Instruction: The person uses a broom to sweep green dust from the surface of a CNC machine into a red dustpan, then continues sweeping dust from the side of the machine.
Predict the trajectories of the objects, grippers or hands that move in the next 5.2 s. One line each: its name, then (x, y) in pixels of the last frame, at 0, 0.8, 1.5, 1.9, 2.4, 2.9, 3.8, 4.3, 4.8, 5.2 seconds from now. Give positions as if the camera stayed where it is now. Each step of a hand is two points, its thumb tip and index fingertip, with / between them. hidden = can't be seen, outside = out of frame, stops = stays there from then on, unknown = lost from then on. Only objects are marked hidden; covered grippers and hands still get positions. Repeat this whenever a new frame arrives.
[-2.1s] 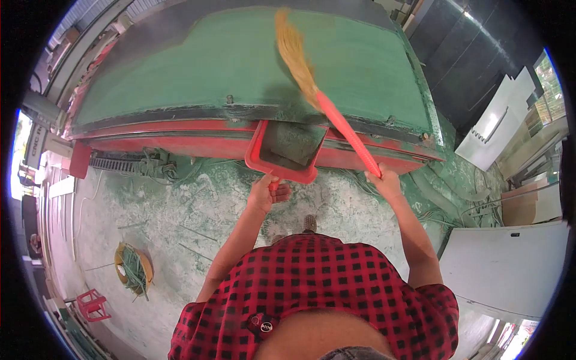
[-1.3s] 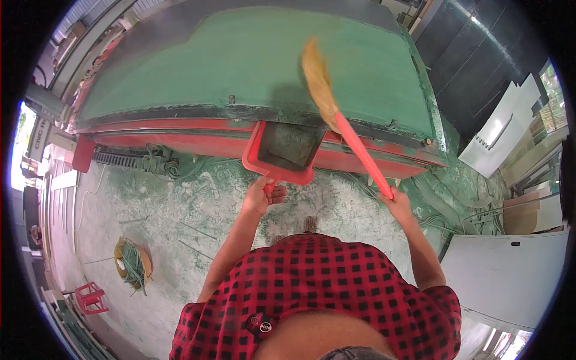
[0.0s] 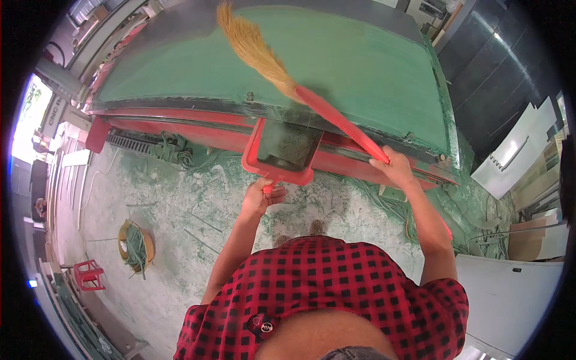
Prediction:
straw broom with red handle: (320, 105) (311, 136) (319, 190) (359, 221) (442, 273) (469, 287) (499, 184) (475, 137) (403, 102) (403, 109)
red dustpan: (283, 149) (279, 152) (304, 178) (344, 214) (415, 257) (441, 260) (443, 217) (408, 230) (327, 232) (305, 210)
left hand: (269, 179)/(277, 181) (257, 180)/(267, 183) (268, 203)/(277, 205) (304, 235)/(311, 236) (385, 272)/(385, 274) (419, 268)/(417, 270) (424, 252)/(420, 248) (408, 280)/(403, 272) (338, 285)/(338, 275) (310, 264)/(314, 256)
right hand: (372, 162)/(382, 157) (352, 186)/(363, 179) (335, 268)/(344, 264) (363, 293)/(367, 288) (416, 330)/(415, 327) (440, 322)/(438, 320) (497, 226)/(493, 226) (481, 192)/(479, 183) (432, 158)/(426, 156) (428, 152)/(424, 153)

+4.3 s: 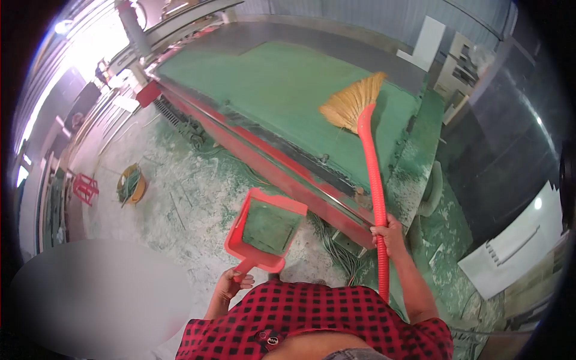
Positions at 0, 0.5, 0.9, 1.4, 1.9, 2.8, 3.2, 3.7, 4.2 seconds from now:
straw broom with red handle: (370, 151) (255, 99) (292, 117) (356, 112) (242, 52) (318, 79) (336, 101) (256, 62) (277, 79)
red dustpan: (266, 230) (207, 194) (209, 178) (196, 160) (177, 144) (181, 117) (189, 120) (185, 116) (179, 114)
left hand: (238, 272)/(245, 269) (190, 233)/(199, 233) (188, 212)/(198, 213) (180, 191)/(189, 191) (166, 169)/(173, 168) (162, 135)/(165, 138) (156, 153)/(160, 156) (162, 137)/(165, 141) (163, 129)/(166, 133)
right hand: (374, 229)/(378, 219) (272, 146)/(276, 149) (301, 156)/(304, 160) (346, 163)/(345, 167) (245, 79)/(250, 81) (309, 90)/(311, 95) (317, 121)/(322, 126) (248, 89)/(254, 91) (268, 100)/(273, 103)

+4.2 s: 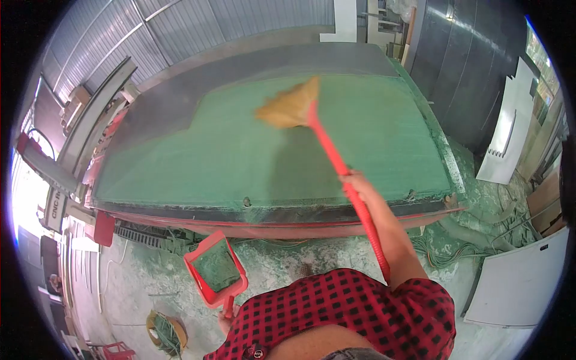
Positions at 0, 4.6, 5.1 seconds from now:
straw broom with red handle: (325, 141) (458, 150) (420, 123)
red dustpan: (216, 268) hidden (267, 266)
right hand: (339, 177)/(340, 176) (458, 175)/(457, 177) (437, 177)/(435, 175)

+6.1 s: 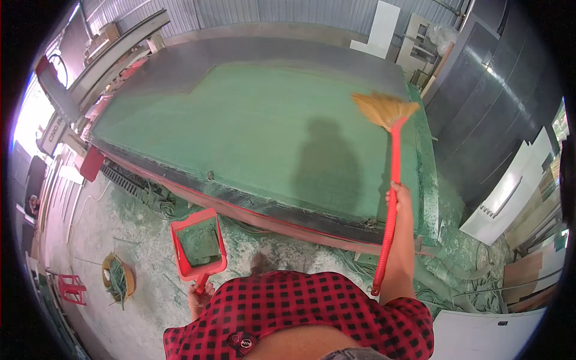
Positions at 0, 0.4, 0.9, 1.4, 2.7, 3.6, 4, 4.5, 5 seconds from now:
straw broom with red handle: (396, 151) (426, 174) (412, 165) (227, 143) (393, 238) (195, 199) (265, 224) (383, 296) (397, 308)
red dustpan: (199, 245) (204, 247) (195, 247) (173, 248) (193, 245) (179, 251) (182, 264) (199, 278) (203, 275)
left hand: (196, 284)/(205, 282) (197, 288)/(206, 282) (187, 286)/(196, 282) (163, 282)/(172, 284) (170, 272)/(179, 276) (162, 280)/(170, 281) (164, 294)/(172, 298) (177, 304)/(187, 309) (179, 301)/(188, 303)
right hand: (392, 181)/(392, 182) (417, 206)/(416, 207) (405, 208)/(404, 210) (241, 206)/(247, 201) (373, 272)/(372, 275) (209, 260)/(216, 255) (269, 276)/(274, 273) (361, 325)/(361, 322) (367, 341)/(366, 337)

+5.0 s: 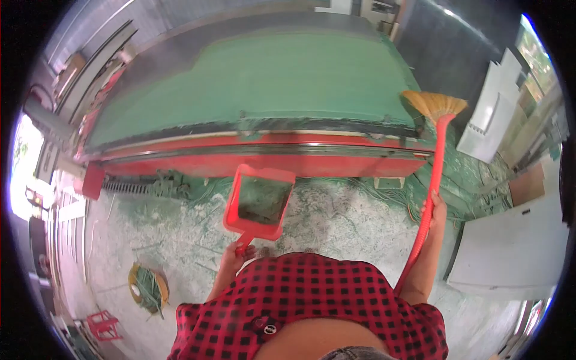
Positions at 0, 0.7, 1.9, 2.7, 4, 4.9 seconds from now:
straw broom with red handle: (440, 148) (266, 111) (271, 153) (379, 173) (327, 129) (288, 129)
red dustpan: (259, 202) (216, 188) (222, 169) (244, 167) (240, 163) (243, 161)
left hand: (238, 243)/(248, 244) (201, 223)/(210, 222) (206, 199)/(214, 200) (224, 197)/(234, 199) (227, 190)/(234, 191) (230, 188)/(240, 187)
right hand: (433, 190)/(430, 190) (299, 198)/(304, 182) (285, 230)/(291, 220) (361, 239)/(375, 223) (349, 231)/(354, 216) (370, 192)/(369, 181)

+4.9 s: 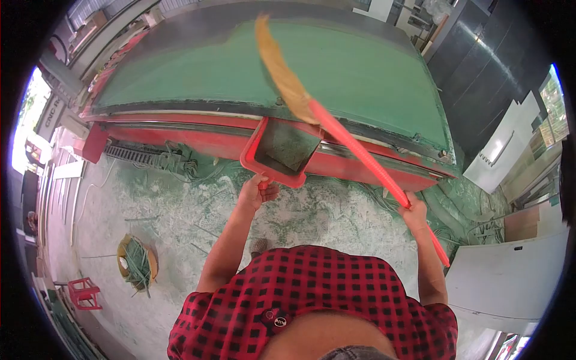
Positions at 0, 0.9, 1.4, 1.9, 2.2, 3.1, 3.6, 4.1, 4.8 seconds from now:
straw broom with red handle: (335, 128) (343, 120) (317, 138) (328, 108) (279, 118) (181, 105) (241, 105) (310, 123) (333, 136)
red dustpan: (282, 151) (268, 148) (266, 149) (262, 148) (251, 148) (240, 149) (242, 151) (252, 151) (264, 150)
left hand: (263, 177)/(272, 178) (252, 173)/(260, 176) (249, 172)/(258, 175) (246, 171)/(254, 174) (237, 172)/(246, 175) (230, 175)/(238, 178) (232, 176)/(239, 179) (242, 174)/(250, 178) (251, 171)/(260, 176)
right hand: (402, 206)/(403, 195) (388, 209)/(391, 200) (369, 220)/(373, 213) (367, 195)/(372, 191) (342, 169)/(352, 164) (243, 117)/(256, 112) (309, 120)/(324, 115) (388, 168)/(397, 173) (408, 198)/(416, 188)

